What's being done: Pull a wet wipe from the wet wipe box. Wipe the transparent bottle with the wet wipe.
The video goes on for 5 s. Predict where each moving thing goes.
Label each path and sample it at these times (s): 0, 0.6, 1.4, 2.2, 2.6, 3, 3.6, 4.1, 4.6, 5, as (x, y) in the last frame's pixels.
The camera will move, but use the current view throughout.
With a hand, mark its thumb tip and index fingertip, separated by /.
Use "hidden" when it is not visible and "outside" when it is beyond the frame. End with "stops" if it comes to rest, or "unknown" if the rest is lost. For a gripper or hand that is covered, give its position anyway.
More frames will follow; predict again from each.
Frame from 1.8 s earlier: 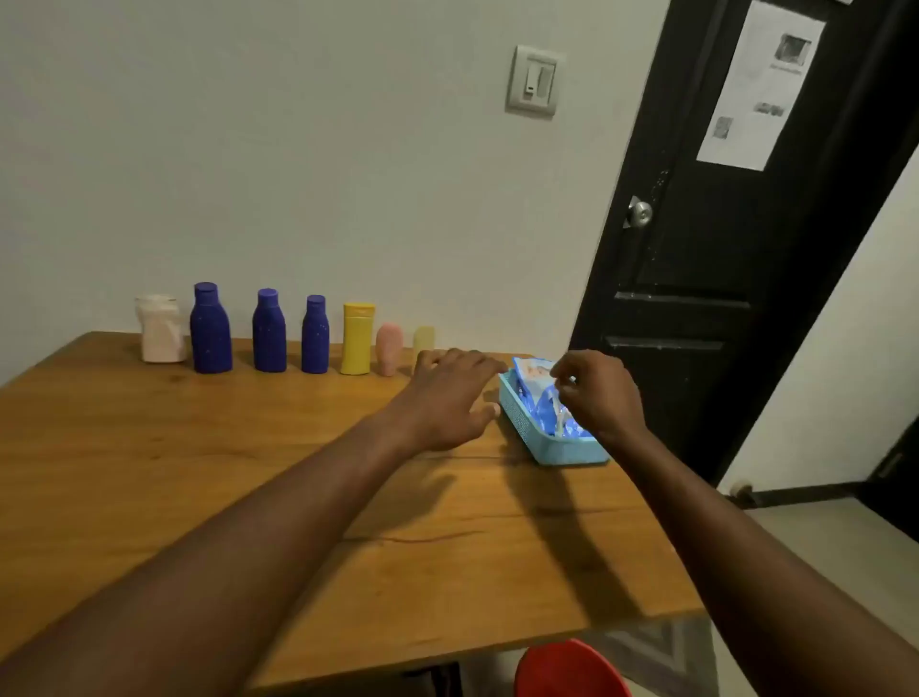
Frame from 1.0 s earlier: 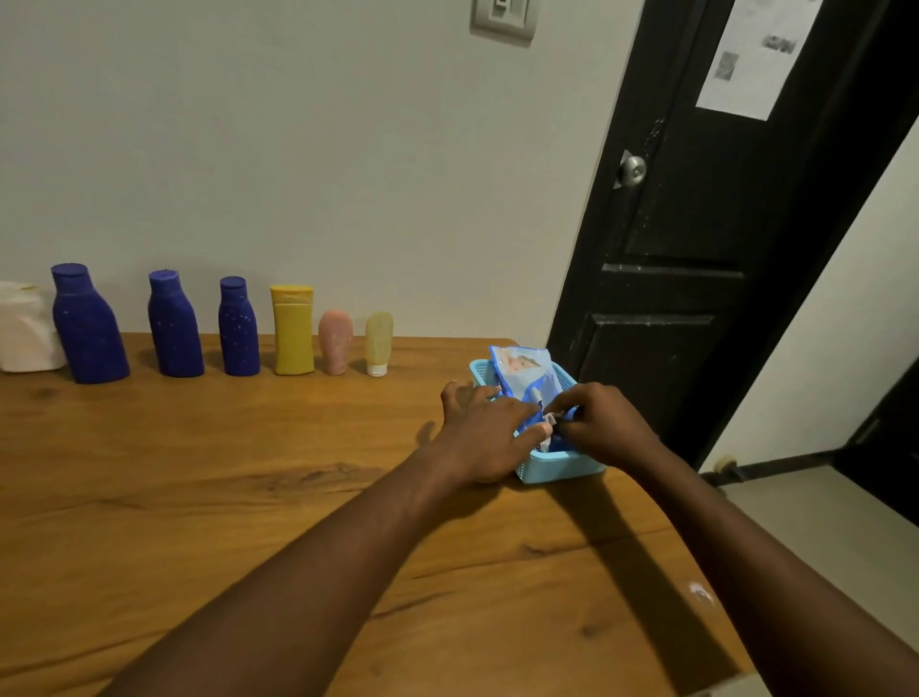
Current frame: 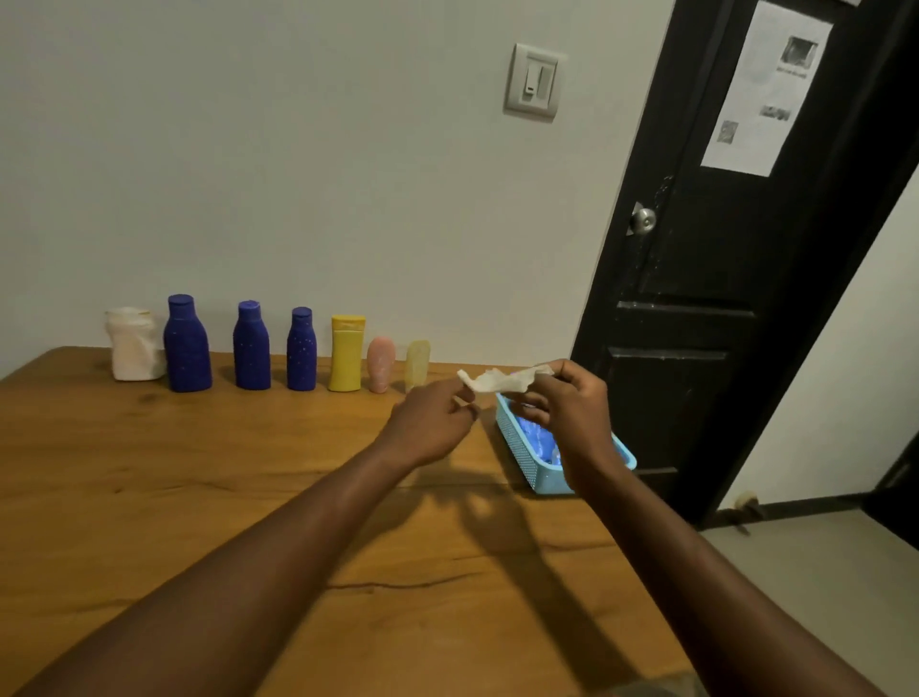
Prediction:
white wet wipe: (503, 381) (427, 498) (430, 512) (430, 512) (430, 512) (430, 512) (384, 459) (331, 412) (323, 419) (344, 398)
translucent yellowish bottle with white cap: (416, 365) (416, 365) (416, 365) (415, 368) (382, 366) (334, 402) (327, 420) (316, 413) (322, 410) (327, 428)
left hand: (473, 407)/(475, 404) (385, 475)/(392, 434) (412, 379)/(408, 361) (418, 397)/(415, 370) (378, 378)/(365, 354) (327, 417)/(314, 395) (325, 432)/(323, 418) (312, 430)/(319, 415) (315, 433)/(318, 411) (325, 437)/(334, 418)
right hand: (534, 378)/(526, 386) (457, 494)/(437, 492) (429, 388)/(440, 367) (416, 385)/(420, 366) (384, 389)/(394, 366) (361, 441)/(364, 415) (371, 441)/(367, 442) (331, 439)/(325, 415) (323, 438)/(318, 423) (344, 426)/(339, 399)

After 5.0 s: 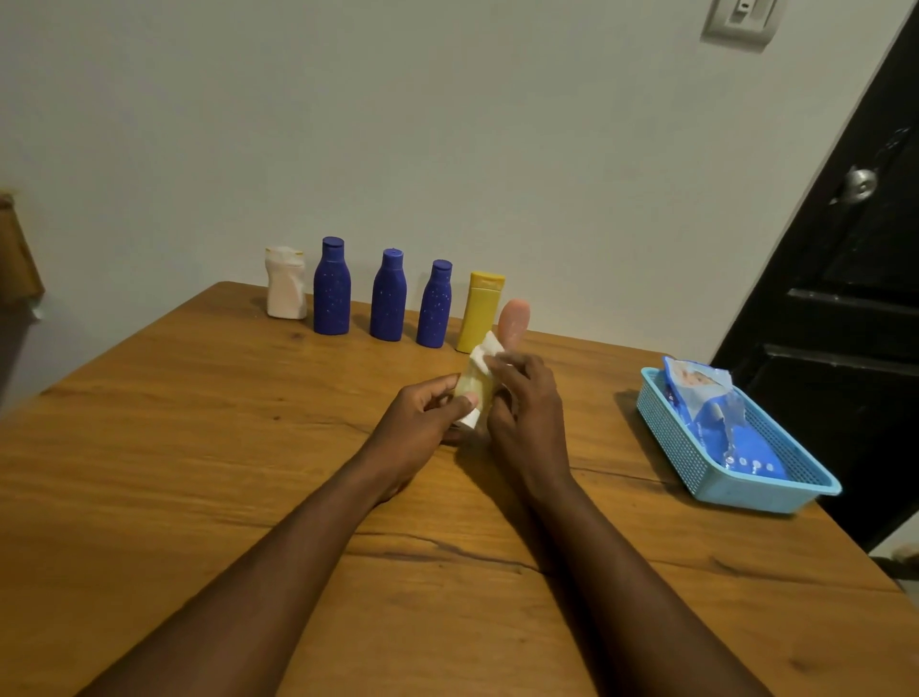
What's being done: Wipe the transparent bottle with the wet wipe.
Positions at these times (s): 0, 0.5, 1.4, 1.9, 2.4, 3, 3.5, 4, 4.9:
white wet wipe: (484, 359) (498, 380) (469, 389) (476, 378) (482, 407) (465, 379) (466, 407) (468, 382) (464, 389)
translucent yellowish bottle with white cap: (472, 388) (482, 385) (484, 381) (484, 384) (478, 374) (467, 370) (471, 371) (475, 377) (477, 376)
left hand: (472, 396)/(479, 378) (479, 402)/(478, 371) (477, 405)/(488, 394) (478, 398)/(482, 376) (478, 398)/(477, 379) (456, 376)/(465, 377) (457, 377)/(470, 380) (467, 388)/(484, 389) (481, 411)/(476, 378)
right hand: (493, 388)/(487, 358) (507, 391)/(508, 350) (476, 413)/(468, 391) (486, 397)/(476, 373) (492, 389)/(482, 372) (478, 390)/(472, 377) (480, 400)/(468, 394) (476, 399)/(469, 379) (482, 407)/(466, 385)

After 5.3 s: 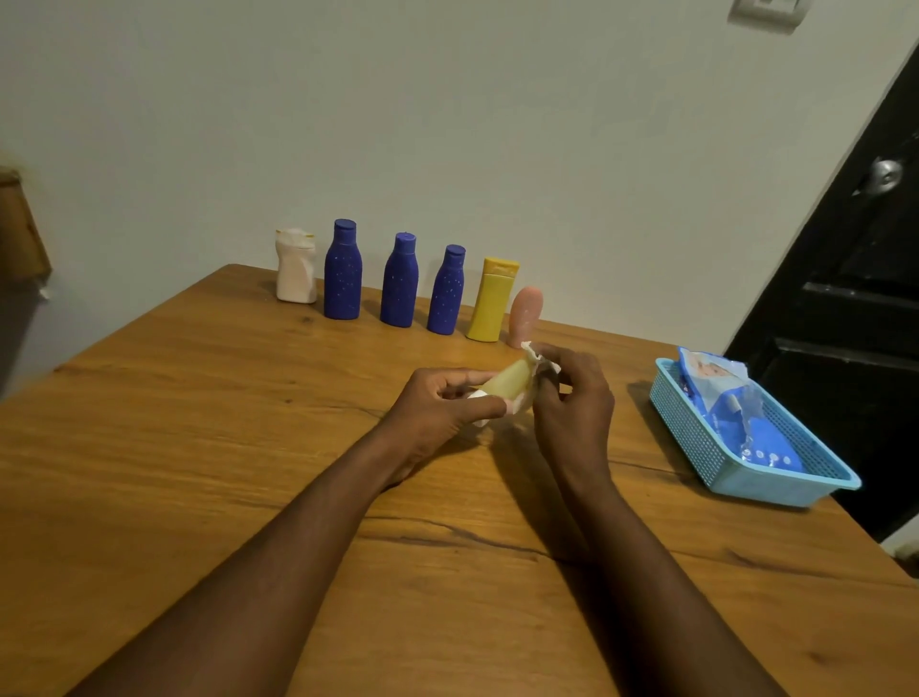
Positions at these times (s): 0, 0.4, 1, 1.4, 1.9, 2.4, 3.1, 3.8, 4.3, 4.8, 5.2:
white wet wipe: (540, 368) (482, 378) (534, 376) (498, 391) (508, 382) (476, 369) (470, 367) (482, 385) (477, 370) stops
translucent yellowish bottle with white cap: (504, 385) (499, 385) (504, 378) (490, 357) (494, 365) (463, 343) (456, 334) (465, 337) (444, 341) (436, 347) (439, 348)
left hand: (507, 402)/(503, 370) (495, 400)/(503, 385) (499, 379)/(504, 383) (483, 368)/(496, 371) (489, 374)/(499, 366) (470, 366)/(473, 355) (464, 357)/(458, 345) (469, 366)/(470, 354) (465, 356)/(461, 353) (467, 354)/(458, 366) (468, 357)/(457, 366)
right hand: (541, 371)/(536, 342) (498, 394)/(479, 377) (546, 370)/(537, 351) (506, 382)/(501, 373) (518, 368)/(514, 350) (483, 378)/(480, 355) (475, 395)/(467, 368) (487, 379)/(489, 367) (484, 377)/(482, 362) (468, 400)/(455, 388) (473, 398)/(462, 385)

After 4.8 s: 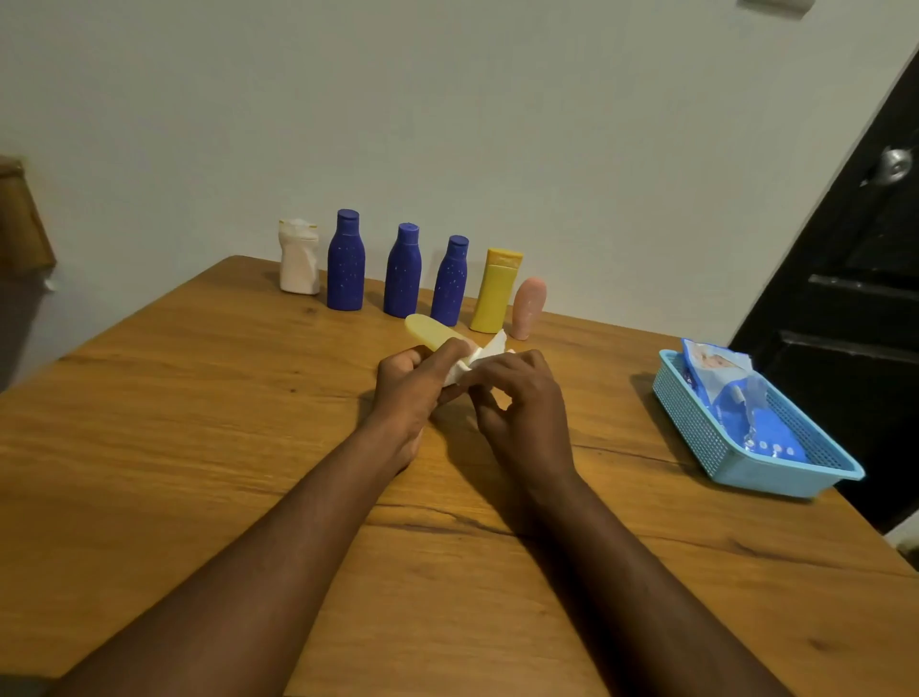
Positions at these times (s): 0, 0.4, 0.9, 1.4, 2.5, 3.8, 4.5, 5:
white wet wipe: (480, 356) (480, 357) (484, 358) (480, 368) (492, 388) (519, 341) (484, 376) (518, 361)
translucent yellowish bottle with white cap: (439, 338) (441, 338) (440, 342) (444, 345) (467, 337) (502, 377) (494, 361) (495, 376)
left hand: (470, 345)/(461, 357) (471, 348)/(460, 357) (466, 344)/(460, 351) (470, 348)/(466, 355) (482, 359)/(452, 333) (488, 361)/(502, 374) (471, 355)/(493, 364) (481, 356)/(496, 373)
right hand: (471, 390)/(458, 377) (476, 388)/(465, 375) (484, 372)/(489, 354) (492, 370)/(492, 359) (513, 366)/(497, 362) (534, 366)/(523, 339) (502, 379)/(489, 365) (523, 358)/(522, 348)

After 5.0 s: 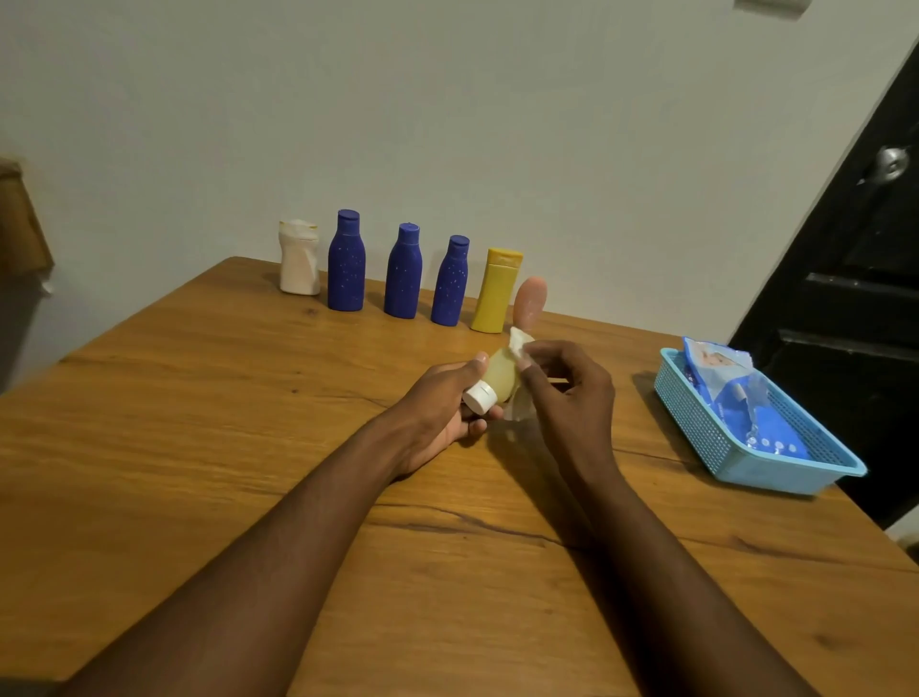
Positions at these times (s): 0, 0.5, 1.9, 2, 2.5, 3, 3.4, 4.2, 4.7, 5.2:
white wet wipe: (521, 359) (524, 362) (474, 366) (498, 348) (508, 367) (515, 369) (488, 378) (483, 373) stops
translucent yellowish bottle with white cap: (498, 375) (500, 371) (487, 356) (490, 361) (504, 370) (503, 366) (482, 338) (476, 332) (465, 327) (467, 331)
left hand: (484, 355)/(499, 372) (479, 353)/(492, 373) (463, 344)/(482, 365) (472, 343)/(486, 364) (495, 344)/(502, 355) (498, 348)/(512, 359) (486, 346)/(494, 359) (480, 341)/(489, 352) (474, 340)/(481, 349) (479, 342)/(489, 352)
right hand: (526, 357)/(526, 347) (531, 350)/(537, 331) (499, 376)/(488, 364) (516, 364)/(507, 350) (522, 365)/(502, 358) (519, 370)/(504, 359) (502, 380)/(489, 373) (504, 373)/(492, 364) (506, 374)/(495, 362) (493, 378)/(491, 366)

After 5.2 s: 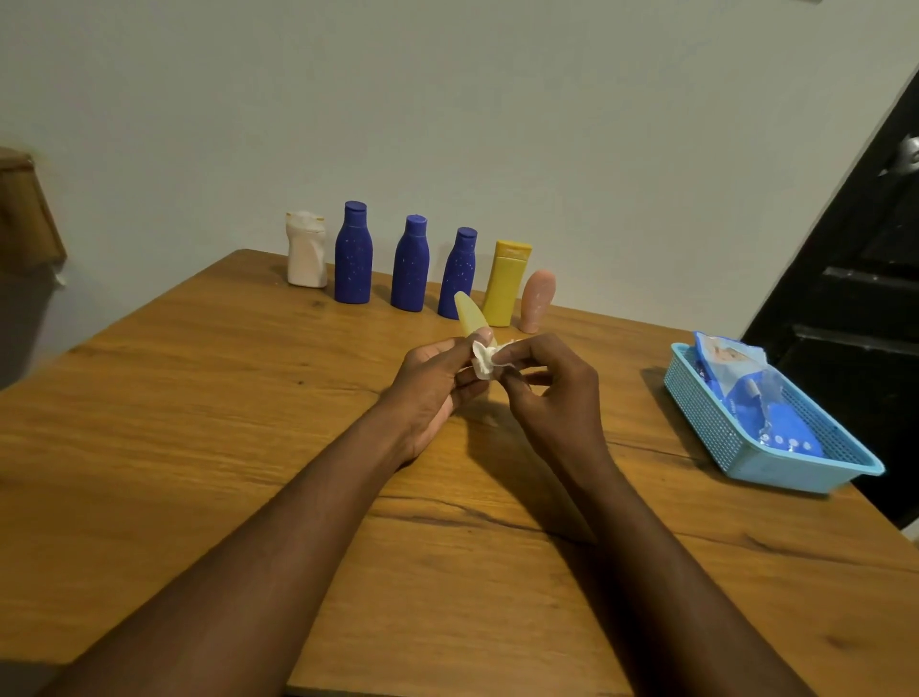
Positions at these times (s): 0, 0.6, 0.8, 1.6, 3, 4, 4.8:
white wet wipe: (487, 361) (551, 334) (537, 345) (545, 329) (531, 334) (554, 327) (532, 354)
translucent yellowish bottle with white cap: (474, 323) (528, 374) (515, 373) (511, 365) (507, 346) (525, 366) (508, 348)
left hand: (487, 335)/(496, 345) (521, 396)/(536, 390) (514, 391)/(522, 361) (509, 380)/(519, 361) (501, 354)/(509, 354) (520, 377)/(519, 359) (504, 361)/(505, 346)
right hand: (500, 371)/(498, 358) (564, 343)/(553, 323) (558, 348)/(539, 330) (552, 344)/(542, 321) (536, 343)/(533, 333) (559, 335)/(559, 319) (530, 357)/(531, 355)

